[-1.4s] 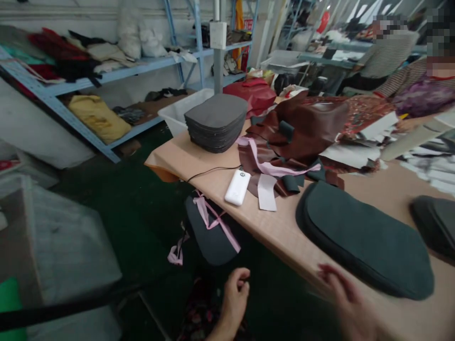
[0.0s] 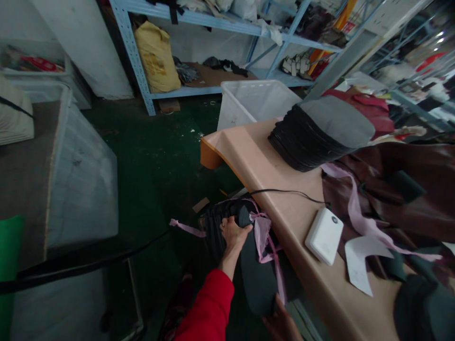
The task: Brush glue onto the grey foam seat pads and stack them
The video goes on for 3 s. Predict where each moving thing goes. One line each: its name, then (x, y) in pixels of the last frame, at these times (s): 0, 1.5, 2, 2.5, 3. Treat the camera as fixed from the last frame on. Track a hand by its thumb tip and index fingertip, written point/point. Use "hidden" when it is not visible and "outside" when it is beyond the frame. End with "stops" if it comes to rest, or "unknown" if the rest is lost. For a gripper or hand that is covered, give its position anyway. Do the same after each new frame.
batch of dark green-grey pads: (259, 263) (274, 264) (274, 268) (273, 274) (268, 275)
left hand: (250, 227)/(236, 219) (273, 270)/(259, 251) (267, 260)/(257, 248) (264, 235)/(253, 226) (259, 238)/(244, 224)
right hand: (271, 295)/(268, 296) (292, 301)/(272, 286) (283, 290)/(270, 283) (282, 297)/(263, 288) (277, 301)/(258, 290)

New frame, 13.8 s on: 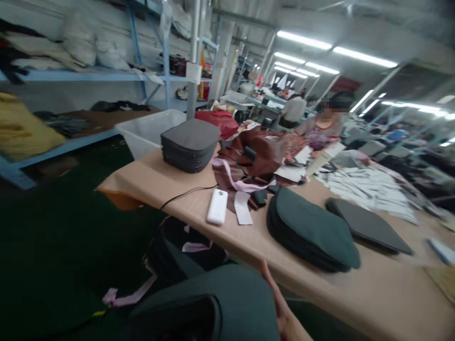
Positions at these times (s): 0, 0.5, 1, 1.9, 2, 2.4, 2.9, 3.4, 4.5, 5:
batch of dark green-grey pads: (213, 305) (300, 239) (318, 205) (305, 223) (303, 223) (307, 224) (306, 217) stops
batch of dark green-grey pads: hidden hidden hidden hidden hidden hidden (209, 249) (182, 258) (172, 258) (177, 255)
right hand: (261, 265)/(242, 285) (420, 254)/(402, 247) (431, 206)/(434, 211) (369, 248)/(364, 244) (372, 249)/(370, 247) (359, 232)/(355, 231) (288, 278)/(282, 267) (198, 262)/(195, 252) (196, 258)/(195, 246) (196, 258)/(195, 246)

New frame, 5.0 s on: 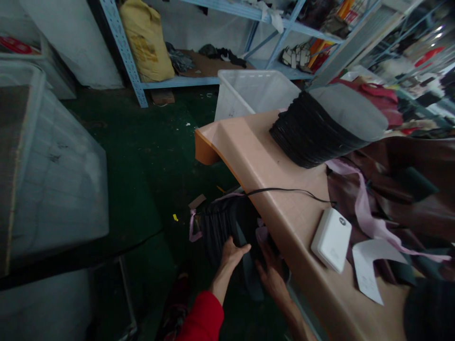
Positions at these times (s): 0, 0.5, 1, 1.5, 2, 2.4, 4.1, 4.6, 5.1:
batch of dark green-grey pads: (247, 248) (254, 249) (264, 260) (262, 262) (261, 260) (267, 267) hidden hidden hidden
right hand: (259, 261)/(259, 244) (268, 278)/(267, 269) (274, 290)/(255, 281) (273, 278)/(261, 276) (269, 278)/(262, 276) (277, 287)/(270, 283) unknown

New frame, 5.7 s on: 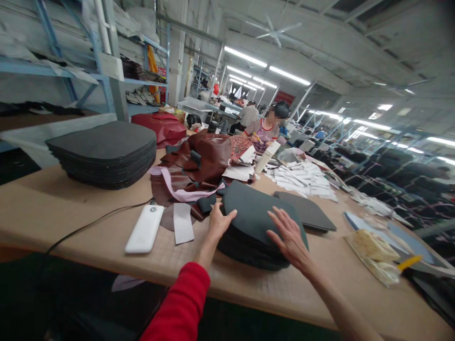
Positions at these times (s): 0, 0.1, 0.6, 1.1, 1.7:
batch of dark green-grey pads: (263, 216) (260, 217) (251, 230) (223, 224) (223, 224)
left hand: (235, 213)/(225, 204) (229, 209)/(221, 208) outside/(171, 335) outside outside/(81, 338)
right hand: (271, 230)/(269, 214) (255, 224)/(252, 213) (254, 226)/(253, 213) (153, 325)/(163, 305) (135, 329)/(146, 332)

